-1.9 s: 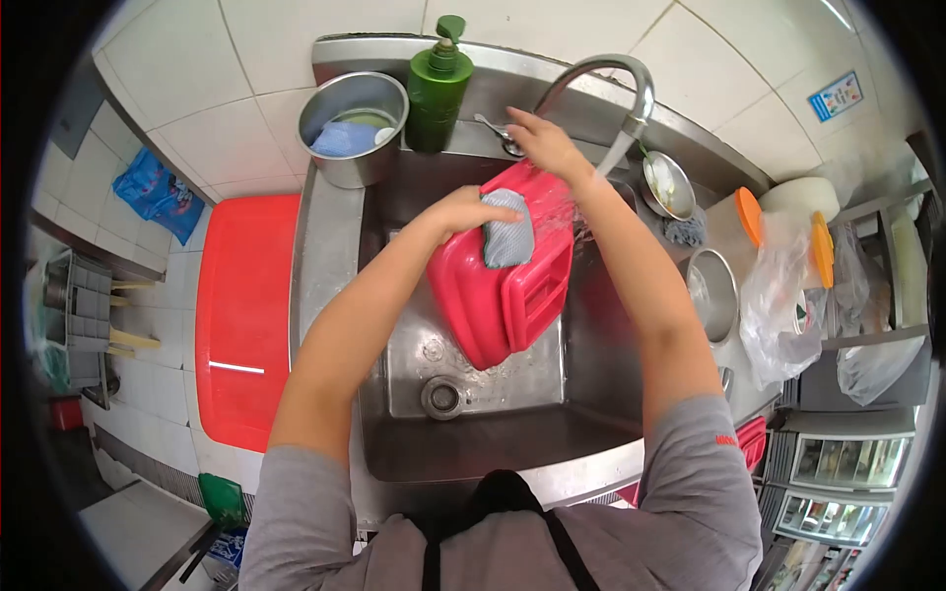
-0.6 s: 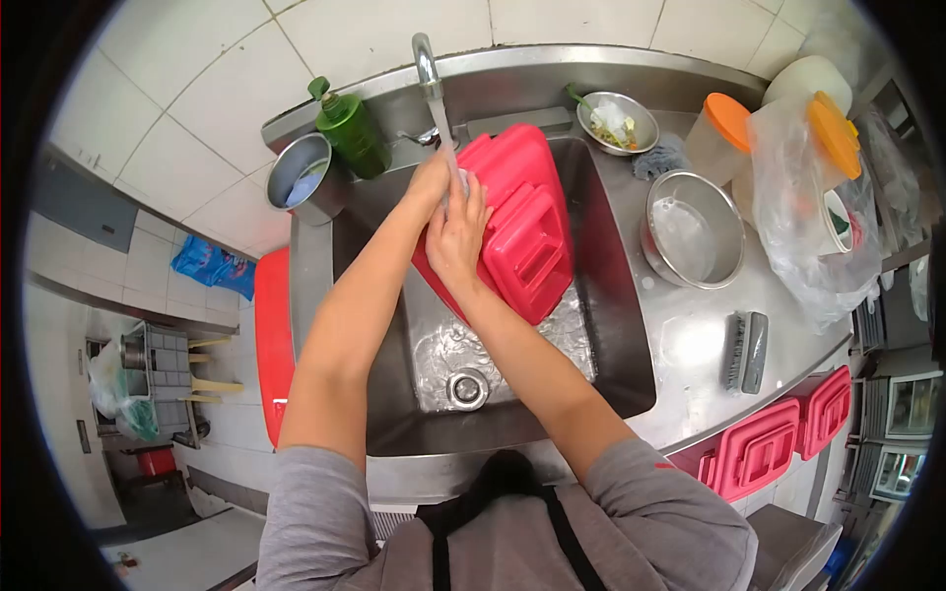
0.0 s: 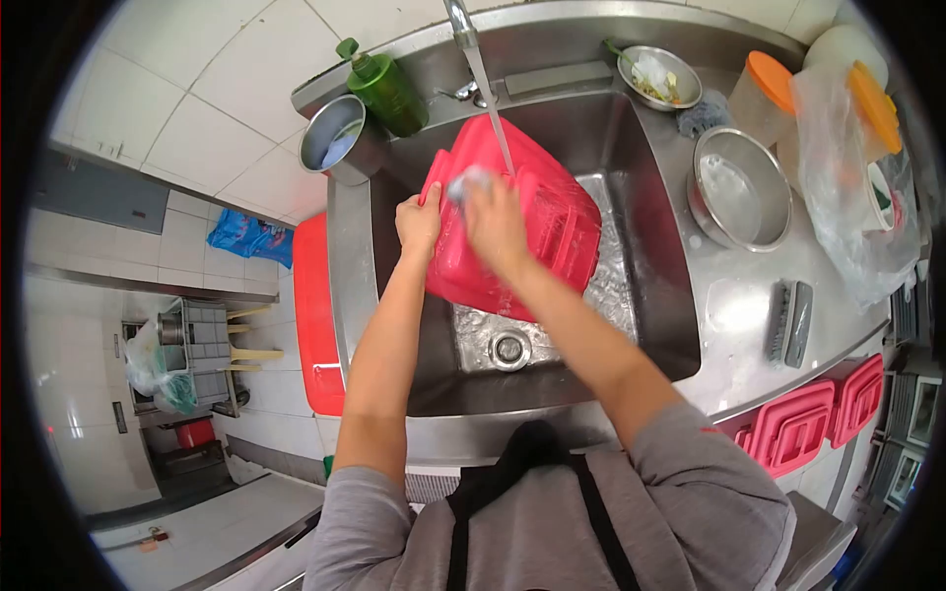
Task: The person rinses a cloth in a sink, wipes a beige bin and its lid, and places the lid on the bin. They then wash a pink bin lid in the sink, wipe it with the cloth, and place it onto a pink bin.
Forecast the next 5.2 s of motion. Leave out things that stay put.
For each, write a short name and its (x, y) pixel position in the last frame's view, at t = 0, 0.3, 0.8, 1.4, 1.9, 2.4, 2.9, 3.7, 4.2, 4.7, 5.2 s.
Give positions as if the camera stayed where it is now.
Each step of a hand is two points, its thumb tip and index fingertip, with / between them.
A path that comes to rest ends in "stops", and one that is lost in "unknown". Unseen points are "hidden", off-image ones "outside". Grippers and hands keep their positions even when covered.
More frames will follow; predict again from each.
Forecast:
pink plastic bin lid: (514, 225) (510, 243) (501, 263) (516, 269) (518, 264) (529, 258) (529, 253) (528, 226) (545, 175) (544, 188) (502, 260)
gray-green scouring sponge: (469, 186) (501, 189) (511, 274) (533, 272) (496, 152) (469, 209) (495, 213) (506, 101) (570, 101) (590, 81) (499, 183)
left hand: (434, 178)/(435, 197) (425, 201)/(425, 219) (409, 236)/(411, 258) (422, 246)/(438, 263) (442, 255)/(449, 273) (443, 184)/(453, 200) (433, 223)/(437, 245) (452, 240)/(468, 240) (507, 100)/(494, 124) (484, 123)/(476, 137) (413, 237)/(409, 261)
right hand: (472, 195)/(473, 174) (502, 207)/(507, 186) (512, 274)/(504, 267) (530, 277)/(526, 265) (477, 145)/(482, 141) (470, 220)/(472, 194) (490, 228)/(496, 204) (493, 100)/(503, 99) (548, 107)/(552, 98) (569, 80)/(579, 69) (498, 188)/(500, 180)

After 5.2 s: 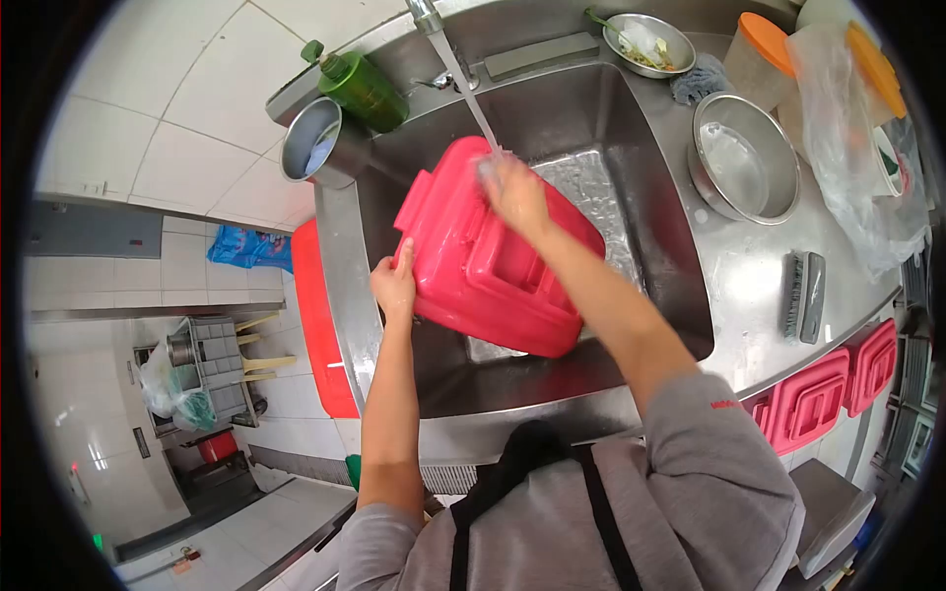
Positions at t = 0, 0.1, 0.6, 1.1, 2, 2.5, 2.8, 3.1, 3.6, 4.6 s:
pink plastic bin lid: (500, 251) (502, 250) (505, 246) (514, 252) (517, 243) (519, 240) (541, 230) (512, 259) (522, 204) (541, 151)
gray-green scouring sponge: (488, 171) (473, 231) (519, 237) (559, 223) (507, 132) (582, 163) (460, 215) (576, 149) (473, 79) (620, 70)
left hand: (404, 237)/(403, 261) (410, 240)/(403, 263) (416, 243)/(416, 268) (424, 250)/(426, 272) (417, 262)/(431, 269) (430, 191)/(428, 224) (432, 212)/(432, 236) (409, 285)/(411, 305) (435, 220)/(460, 219) (506, 88)/(482, 98)
right hand: (487, 177)/(489, 167) (476, 235)/(474, 221) (516, 242)/(515, 228) (538, 242)/(540, 242) (485, 108)/(477, 110) (568, 164)/(569, 151) (468, 221)/(473, 201) (563, 146)/(564, 146) (465, 73)/(487, 75) (603, 73)/(618, 53)

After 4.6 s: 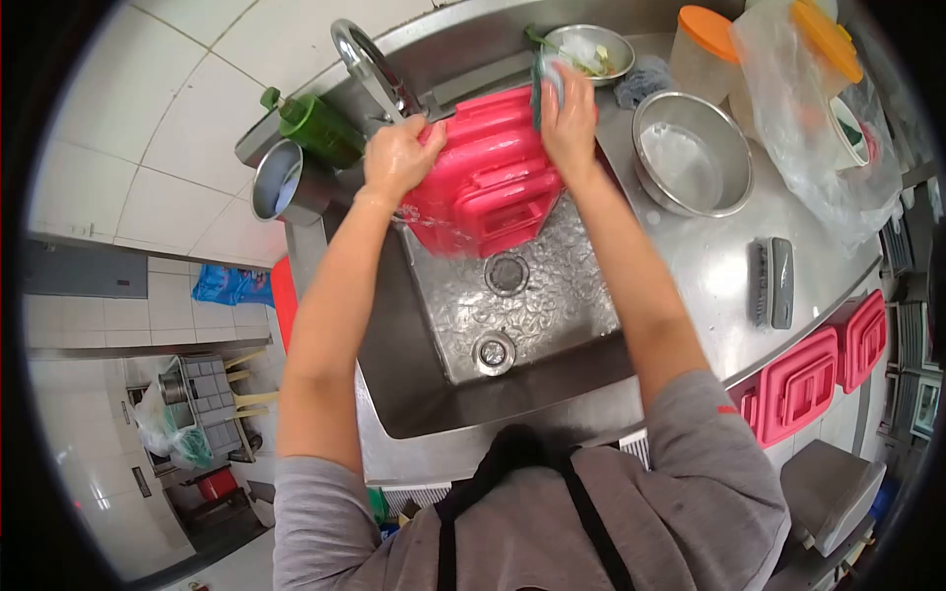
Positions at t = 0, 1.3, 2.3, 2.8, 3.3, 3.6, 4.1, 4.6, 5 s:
pink plastic bin lid: (482, 174) (497, 267) (505, 287) (500, 283) (501, 282) (503, 283) (502, 246) (472, 191) (428, 221)
gray-green scouring sponge: (548, 86) (434, 220) (522, 228) (604, 348) (466, 388) (462, 269) (466, 291) (683, 145) (665, 177)
left hand: (442, 119)/(422, 131) (427, 275)/(416, 215) (425, 279)/(416, 235) (420, 276)/(404, 255) (429, 249)/(411, 233) (433, 232)/(421, 208) (446, 176)/(442, 157) (437, 132)/(455, 114) (410, 209)/(425, 189)
right hand: (532, 91)/(545, 69) (433, 211)/(425, 204) (517, 215)/(522, 211) (597, 332)/(598, 329) (455, 362)/(463, 369) (459, 270)/(456, 255) (480, 298)/(474, 282) (685, 148)/(682, 122) (447, 118)/(453, 117)

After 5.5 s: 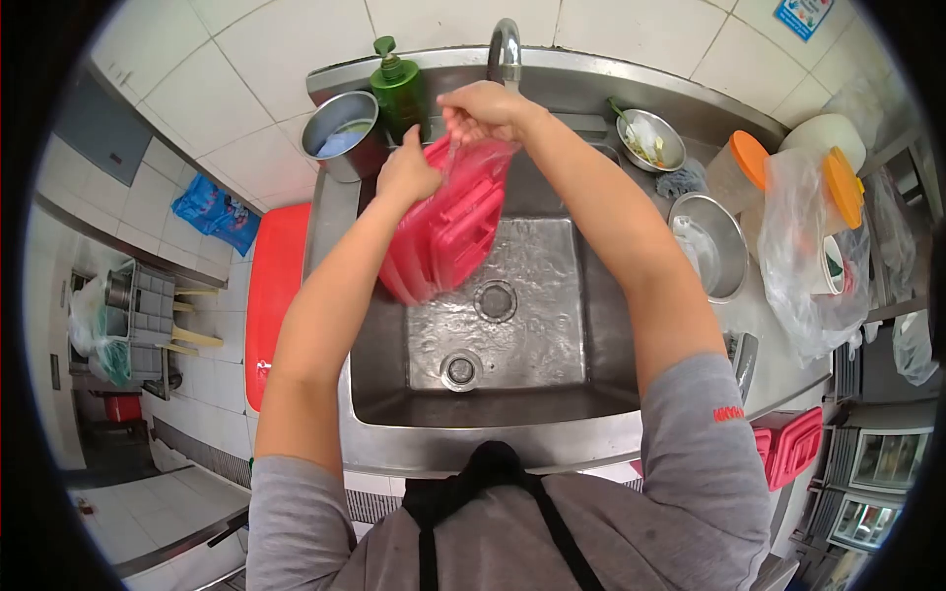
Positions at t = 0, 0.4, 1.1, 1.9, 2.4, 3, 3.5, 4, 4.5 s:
pink plastic bin lid: (446, 214) (500, 194) (448, 252) (416, 488) outside outside (337, 578) outside outside
left hand: (439, 180)/(417, 140) (532, 157)/(532, 135) (488, 263)/(474, 255) (332, 500)/(338, 469) unknown
right hand: (440, 97)/(447, 117) (479, 116)/(492, 120) (437, 102)/(439, 106) (449, 267)/(420, 282) (276, 476)/(270, 477) (304, 519)/(308, 512) outside outside outside

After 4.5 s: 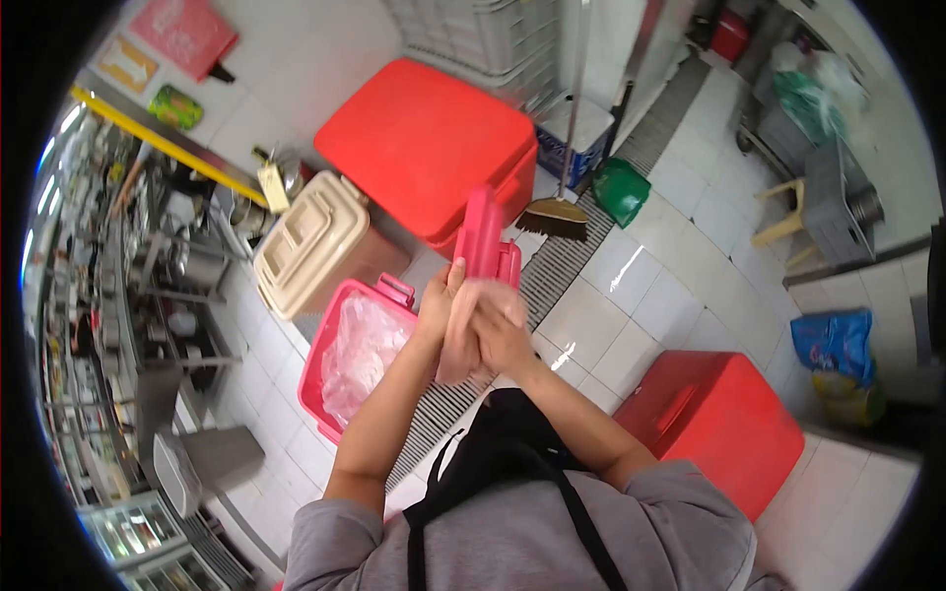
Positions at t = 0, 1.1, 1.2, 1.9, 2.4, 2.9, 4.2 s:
pink plastic bin lid: (485, 263) (537, 478) (538, 490) (554, 370) (680, 456) (626, 422) (613, 438)
pale pink cloth: (476, 322) (646, 399) (634, 438) (653, 377) (801, 320) (644, 346) (750, 335)
left hand: (459, 257)/(462, 273) (486, 491)/(515, 430) (500, 483)/(526, 420) (550, 294)/(540, 301) (604, 523)/(566, 514) (641, 419)/(594, 417) (618, 450)/(584, 418)
right hand: (474, 332)/(460, 314) (644, 355)/(622, 350) (635, 412)/(613, 394) (608, 424)/(595, 401) (775, 319)/(771, 291) (653, 290)/(650, 284) (717, 312)/(733, 318)

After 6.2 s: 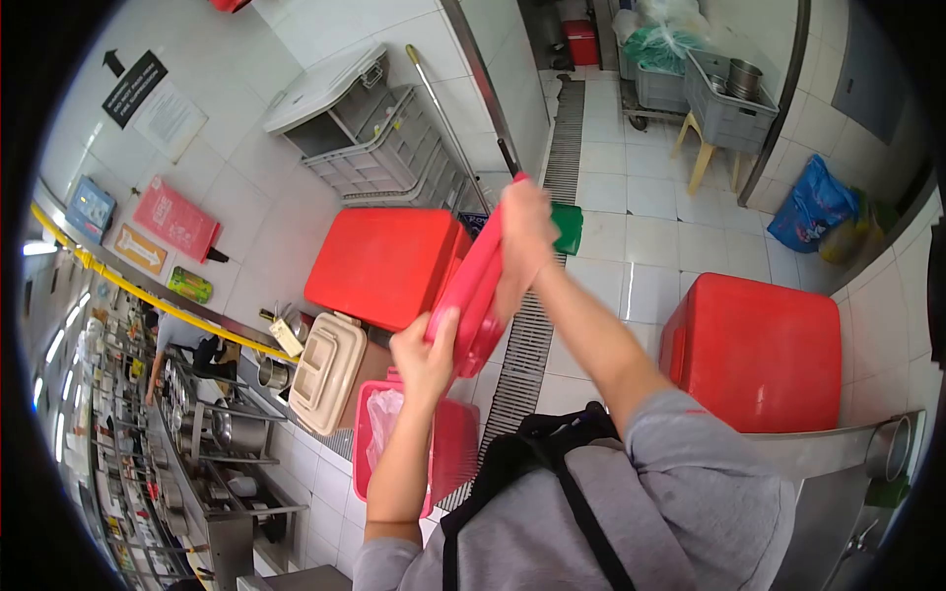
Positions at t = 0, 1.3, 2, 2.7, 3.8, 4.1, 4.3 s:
pink plastic bin lid: (476, 290) (455, 283) (415, 271) (385, 239) (345, 251) (352, 247) (370, 242)
pale pink cloth: (525, 236) (521, 218) (492, 281) (515, 265) (498, 288) (525, 223) (517, 264)
left hand: (443, 305)/(434, 333) (415, 286)/(425, 293) (362, 270)/(377, 270) (291, 275)/(316, 257) (254, 307)/(268, 279) (234, 327)/(247, 290) (255, 248)/(273, 236)
right hand: (512, 211)/(519, 203) (521, 139)/(516, 126) (457, 281)/(464, 271) (491, 289)/(490, 262) (483, 315)/(485, 283) (501, 203)/(487, 196) (500, 264)/(475, 221)

